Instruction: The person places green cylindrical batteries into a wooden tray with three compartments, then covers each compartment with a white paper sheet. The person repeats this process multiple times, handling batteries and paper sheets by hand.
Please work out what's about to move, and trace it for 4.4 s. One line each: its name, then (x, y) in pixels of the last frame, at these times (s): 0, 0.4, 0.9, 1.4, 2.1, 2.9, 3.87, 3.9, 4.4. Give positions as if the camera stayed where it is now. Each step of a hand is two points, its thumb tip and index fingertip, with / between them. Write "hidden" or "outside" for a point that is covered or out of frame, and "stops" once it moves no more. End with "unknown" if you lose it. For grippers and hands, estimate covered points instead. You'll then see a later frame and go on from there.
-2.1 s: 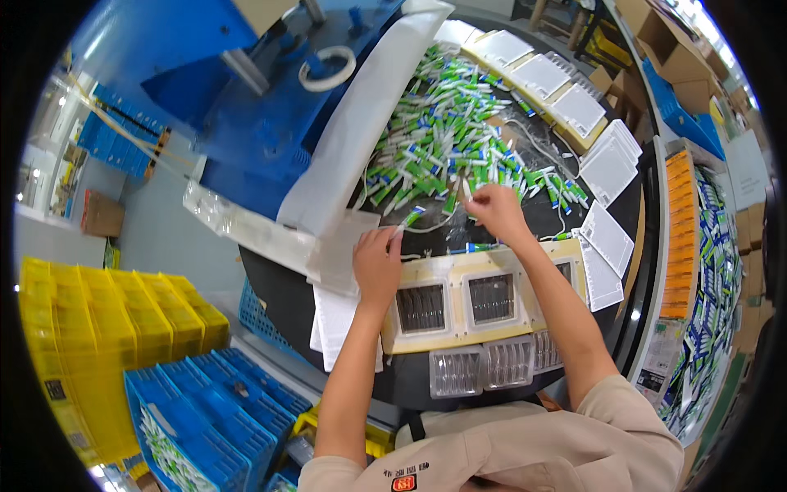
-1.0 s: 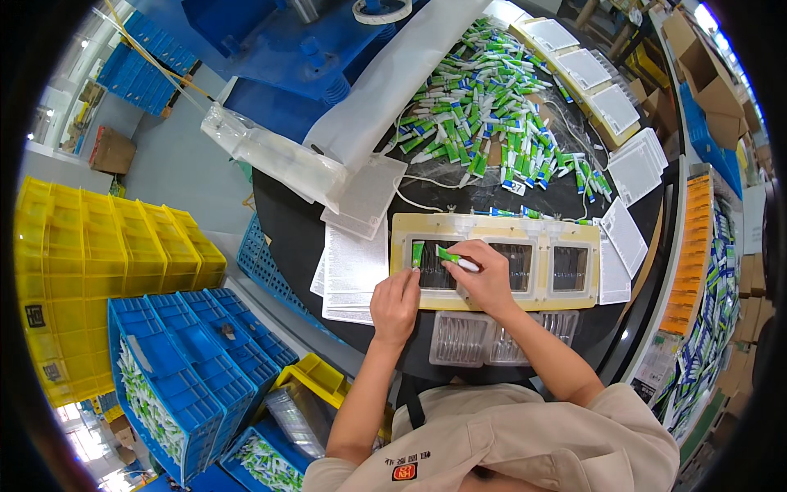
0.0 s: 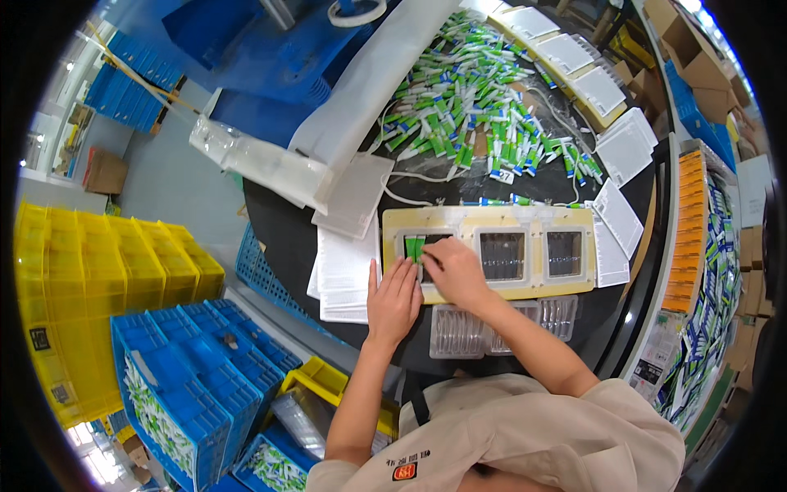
green and white tube: hidden hidden (403, 267) (431, 249) stops
green and white tube: hidden (467, 141) (432, 250) (442, 252) stops
green and white tube: hidden hidden hidden hidden (457, 263) (452, 251) (471, 254) stops
left hand: (414, 283)/(413, 264) (455, 169)/(444, 163) (403, 274)/(394, 280) (451, 265)/(440, 271) (439, 281)/(437, 257) (432, 278)/(432, 254) (455, 238)/(461, 216) (463, 253)/(470, 235) (471, 279)/(480, 252)
right hand: (427, 253)/(430, 246) (463, 141)/(481, 145) (444, 279)/(431, 262) (471, 142)/(484, 143) (466, 266)/(457, 253) (457, 272)/(450, 253) (507, 272)/(504, 258) (502, 275)/(499, 262) (526, 179)/(524, 173)

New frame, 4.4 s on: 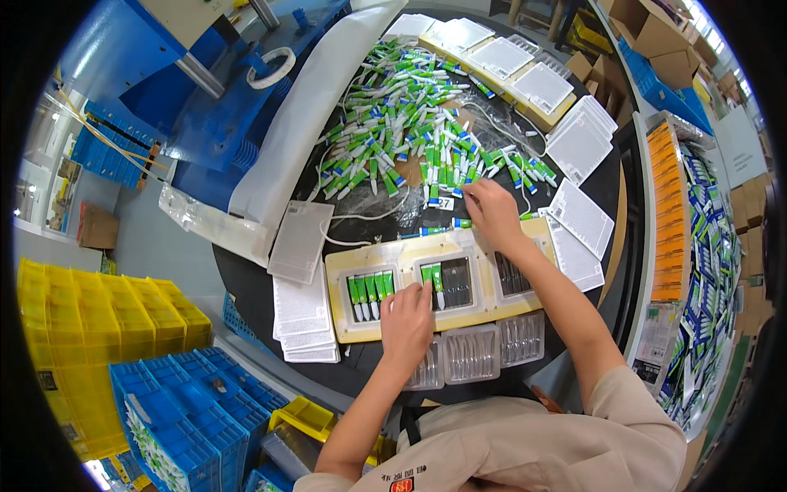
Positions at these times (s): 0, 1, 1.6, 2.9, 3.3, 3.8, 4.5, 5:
green and white tube: (467, 184) (452, 275) (449, 281) stops
green and white tube: hidden (414, 256) (440, 298) (456, 270) (457, 280) stops
green and white tube: hidden hidden (456, 190) (463, 271) (463, 271) (466, 279) stops
green and white tube: hidden hidden hidden hidden hidden (454, 190) (505, 260) (507, 265)
green and white tube: hidden hidden hidden hidden hidden hidden (441, 177) (486, 220)
left hand: (423, 310)/(426, 282) (412, 265)/(404, 254) (436, 310)/(431, 297) (463, 313)/(454, 280) (451, 313)/(439, 278) (428, 255)/(424, 240) (424, 195)/(418, 186) (492, 298)/(500, 281)
right hand: (469, 199)/(467, 194) (462, 308)/(457, 297) (451, 194)/(461, 192) (467, 291)/(468, 277) (460, 289)/(458, 271) (448, 193)/(459, 192) (507, 287)/(499, 271) (488, 188)/(492, 184)

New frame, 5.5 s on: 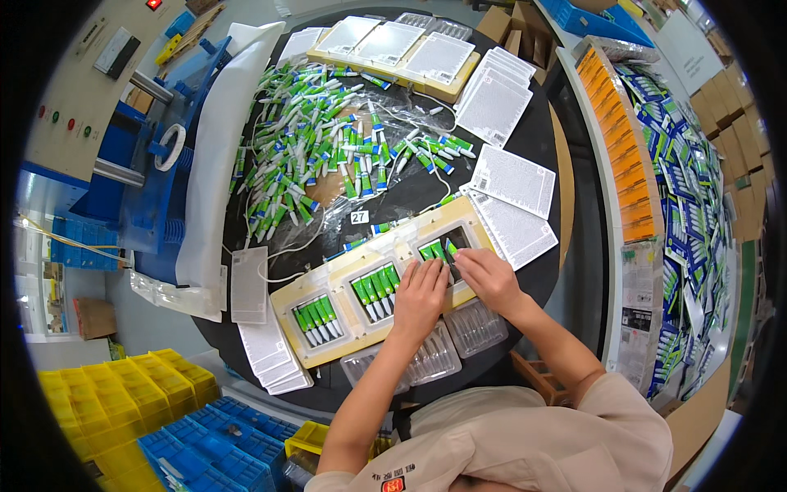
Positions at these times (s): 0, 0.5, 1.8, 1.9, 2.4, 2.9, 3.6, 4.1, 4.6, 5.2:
green and white tube: hidden hidden (369, 181) (385, 199) (457, 242) (451, 243) (457, 253) stops
green and white tube: hidden hidden (470, 167) (472, 172) (484, 198) (462, 242) (463, 243) (461, 241) (466, 252) (466, 252)
white printed backing card: (513, 181) (513, 181) (513, 181) (513, 181) (513, 181) (513, 181) (513, 181) (513, 181) (506, 179) (436, 263)
left hand: (440, 284)/(445, 265) (437, 288)/(444, 268) (376, 181)/(368, 183) (381, 202)/(382, 193) (468, 265)/(466, 253) (477, 285)/(459, 256) (466, 289)/(442, 256) (467, 290)/(450, 256) (382, 310)/(367, 288) (252, 322)/(254, 302)
right hand: (462, 268)/(459, 256) (461, 268)/(456, 255) (474, 183)/(474, 174) (482, 229)/(471, 218) (498, 207)/(489, 199) (474, 259)/(468, 245) (474, 263)/(468, 248) (465, 264)/(462, 248) (548, 201)/(525, 181) (461, 303)/(445, 286)

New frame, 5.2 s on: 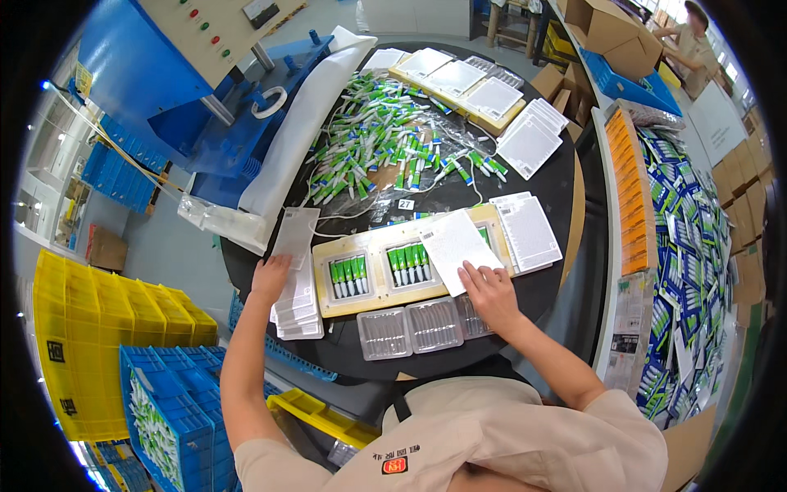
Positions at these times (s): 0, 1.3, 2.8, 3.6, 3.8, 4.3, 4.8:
white printed backing card: (460, 250) (394, 258) (442, 258) (417, 265) (408, 268) stops
white printed backing card: (295, 236) (292, 259) (354, 282) (348, 283) (351, 286) (353, 284) (343, 281)
left hand: (280, 277)/(287, 261) (281, 260)/(278, 250) (400, 278)/(411, 260) (384, 289)/(383, 267) (367, 330)/(358, 297) (363, 331)/(371, 304) (342, 329)/(358, 305)
right hand: (473, 288)/(464, 270) (434, 282)/(423, 267) (463, 289)/(454, 269) (433, 304)/(424, 285) (415, 310)/(407, 291) (434, 295)/(428, 266) (551, 264)/(542, 242)

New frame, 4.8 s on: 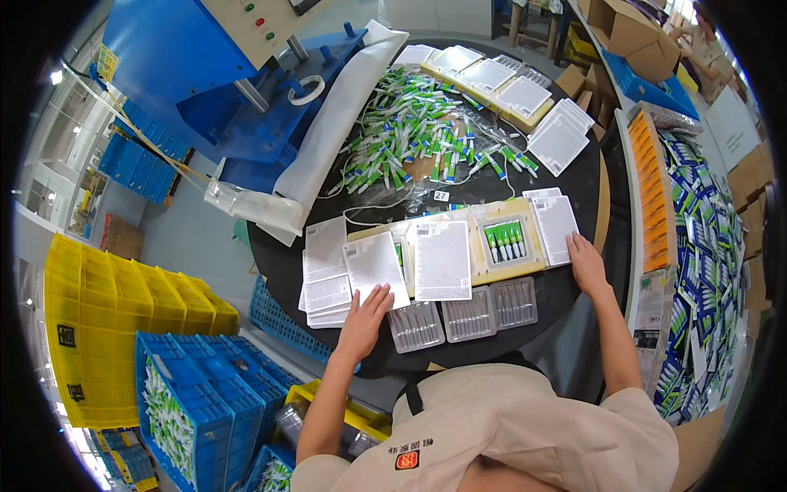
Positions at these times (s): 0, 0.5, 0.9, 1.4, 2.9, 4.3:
white printed backing card: (557, 229) (521, 236) (509, 254) (506, 243) stops
left hand: (373, 319)/(391, 294) (410, 313)/(406, 284) (458, 300)/(459, 266) (445, 297)/(455, 265) (399, 337)/(398, 326) (407, 299)/(391, 261)
right hand: (577, 260)/(569, 238) (551, 270)/(545, 245) (531, 288)/(528, 268) (519, 278)/(519, 257) (471, 346)/(468, 331) (428, 258)/(425, 226)

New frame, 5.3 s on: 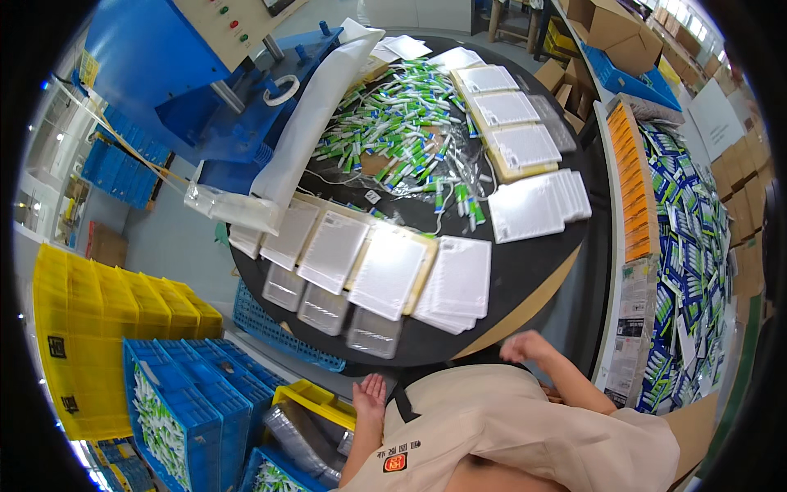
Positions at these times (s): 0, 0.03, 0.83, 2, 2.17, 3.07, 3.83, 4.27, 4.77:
sealed blister packs of tubes: hidden hidden (431, 241) (498, 223) (584, 188) hidden hidden hidden hidden
clear plastic blister tray: hidden hidden (425, 319) (425, 319) (409, 318) (363, 261) stops
clear plastic blister tray: hidden hidden (463, 307) (463, 307) (463, 307) (437, 305) (440, 302) (423, 309) (445, 305)
left hand: (347, 385)/(366, 377) (347, 382)/(368, 375) (267, 308)/(279, 301) (385, 348)/(382, 340) (385, 343)/(385, 341) (369, 284)/(370, 275) (439, 346)/(444, 330) (454, 348)/(446, 339) (448, 346)/(451, 331)
right hand: (508, 340)/(505, 353) (512, 336)/(510, 346) (452, 281)/(440, 258) (517, 249)/(512, 227) (608, 225)/(607, 216) (453, 326)/(455, 321) (466, 313)/(466, 310) (461, 322)/(455, 318) (458, 321)/(457, 318)

